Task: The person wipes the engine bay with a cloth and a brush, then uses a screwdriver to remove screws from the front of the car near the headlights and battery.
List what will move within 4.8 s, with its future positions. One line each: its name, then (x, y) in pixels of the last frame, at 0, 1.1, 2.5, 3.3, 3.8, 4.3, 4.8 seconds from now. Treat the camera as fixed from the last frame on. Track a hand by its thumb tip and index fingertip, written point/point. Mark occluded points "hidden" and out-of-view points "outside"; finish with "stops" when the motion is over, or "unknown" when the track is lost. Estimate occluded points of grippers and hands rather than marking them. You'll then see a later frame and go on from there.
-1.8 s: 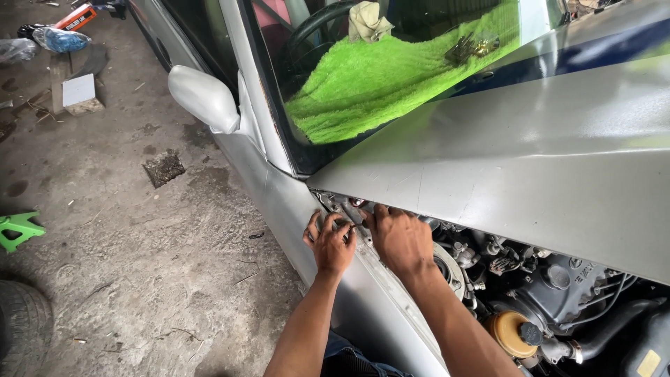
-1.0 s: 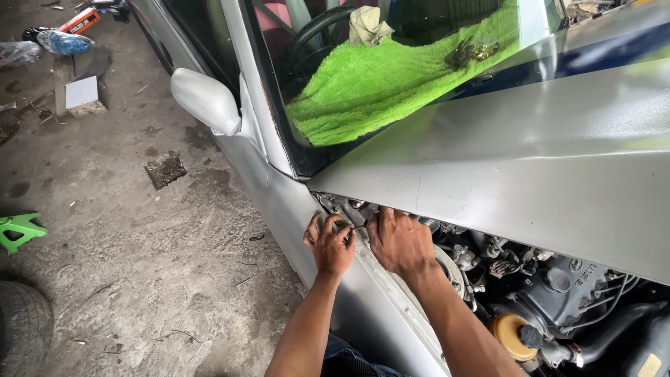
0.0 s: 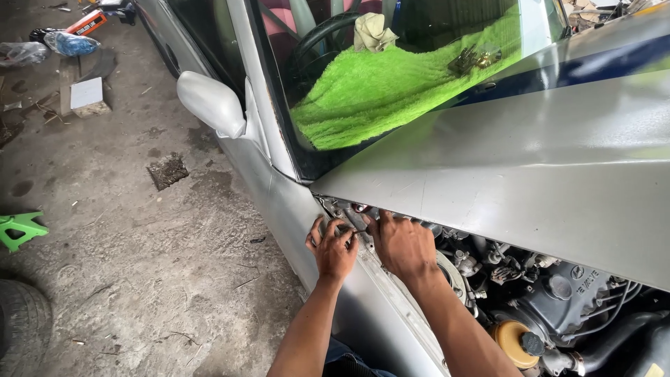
screwdriver with dark handle: (365, 230) (359, 229) (395, 258) outside outside outside outside
left hand: (353, 237)/(354, 235) (351, 237)/(352, 235) (357, 247)/(359, 241) (453, 371)/(451, 367) stops
right hand: (372, 218)/(390, 237) (359, 222)/(379, 230) (401, 265)/(411, 264) outside outside (503, 373)/outside outside

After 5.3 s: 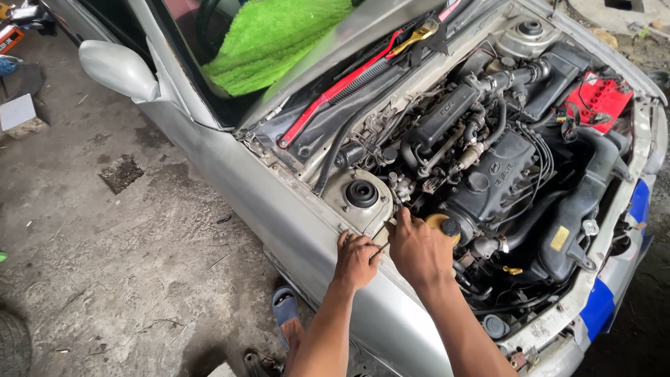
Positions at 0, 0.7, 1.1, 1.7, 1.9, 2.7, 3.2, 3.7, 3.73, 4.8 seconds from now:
right hand: (394, 234)/(404, 225) (388, 229)/(403, 219) (392, 223)/(408, 222) (389, 223)/(409, 228) (391, 228)/(410, 228) (398, 229)/(415, 228) (398, 236)/(413, 238) (398, 235)/(416, 239) (396, 234)/(415, 236) (395, 233)/(414, 234)

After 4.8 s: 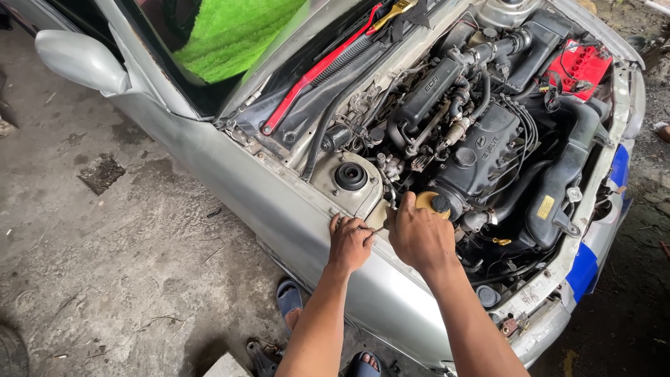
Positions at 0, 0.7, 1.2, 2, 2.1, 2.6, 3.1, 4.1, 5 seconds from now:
right hand: (387, 215)/(405, 214) (387, 212)/(405, 211) (403, 216)/(420, 213) (396, 223)/(415, 223) (396, 223)/(412, 220) (383, 217)/(404, 216) (391, 211)/(412, 213) (393, 210)/(410, 212) (392, 223)/(406, 215)

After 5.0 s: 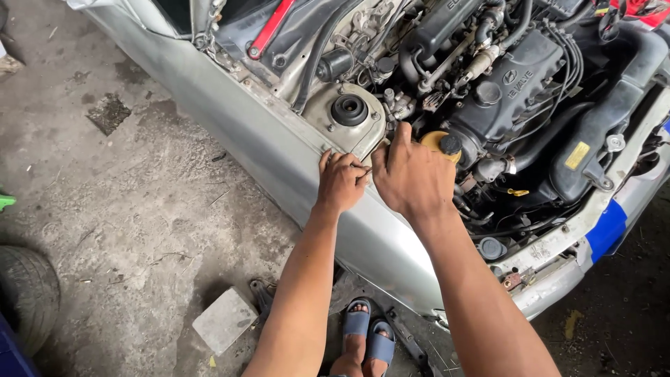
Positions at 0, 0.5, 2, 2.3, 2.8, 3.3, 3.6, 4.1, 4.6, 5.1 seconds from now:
screwdriver with dark handle: (374, 169) (380, 172) (619, 326) (599, 326) (593, 324) (600, 317) (599, 316) (591, 311) (597, 309) (603, 317)
left hand: (367, 174)/(368, 174) (368, 178)/(369, 174) (520, 302)/(512, 286) (517, 302)/(506, 286) (523, 297)/(518, 300) (521, 299)/(517, 287) (521, 296)/(517, 290) (520, 295)/(516, 286) (516, 305)/(519, 291) (515, 307)/(521, 289)
right hand: (378, 150)/(398, 143) (376, 152)/(410, 168) (629, 340)/(628, 311) (612, 340)/(606, 310) (594, 324)/(612, 329) (605, 309)/(610, 320) (609, 296)/(639, 351) (589, 314)/(605, 311) (601, 307)/(608, 294) (613, 316)/(623, 311)

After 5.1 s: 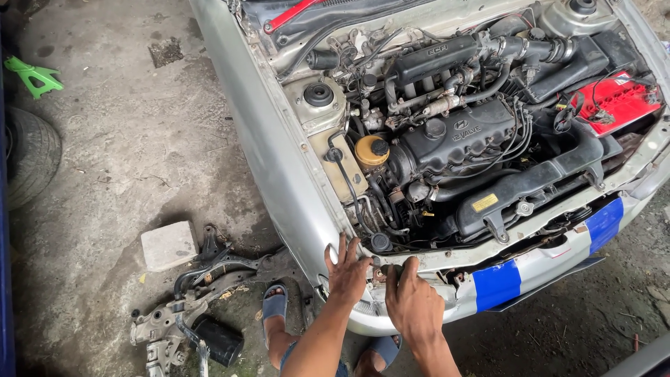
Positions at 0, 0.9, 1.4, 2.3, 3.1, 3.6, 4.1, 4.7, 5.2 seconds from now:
screwdriver with dark handle: (386, 268) (390, 272) (389, 279) (391, 277) (383, 274) (420, 301) (415, 304) (402, 286) (406, 287)
left hand: (359, 274)/(372, 264) (358, 275)/(373, 264) (366, 272)/(361, 246) (362, 274)/(363, 247) (360, 280)/(373, 272) (391, 291)/(398, 281) (385, 286)/(392, 281) (390, 286)/(395, 280) (386, 285)/(394, 288)
right hand: (390, 266)/(404, 272) (393, 271)/(411, 281) (381, 282)/(404, 278) (393, 271)/(423, 294) (385, 261)/(415, 301) (426, 307)/(429, 301) (416, 310)/(427, 311) (402, 298)/(410, 294) (406, 281)/(425, 281)

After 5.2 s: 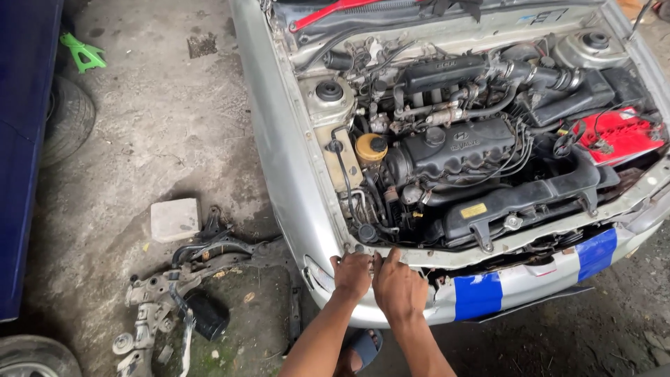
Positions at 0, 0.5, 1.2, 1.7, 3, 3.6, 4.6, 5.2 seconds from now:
screwdriver with dark handle: (376, 262) (379, 266) (379, 274) (374, 276) (375, 267) (379, 271) (396, 273) (502, 241)
left hand: (364, 268)/(370, 271) (369, 271)/(371, 273) (368, 275)/(372, 271) (367, 272)/(371, 266) (367, 276)/(371, 269) (370, 275)/(372, 268) (370, 271)/(376, 267) (425, 265)/(423, 254)
right hand: (376, 255)/(395, 260) (384, 260)/(398, 264) (377, 267)/(396, 266) (377, 271)/(391, 273) (381, 264)/(393, 273) (374, 274)/(390, 270) (402, 265)/(414, 277) (496, 237)/(500, 245)

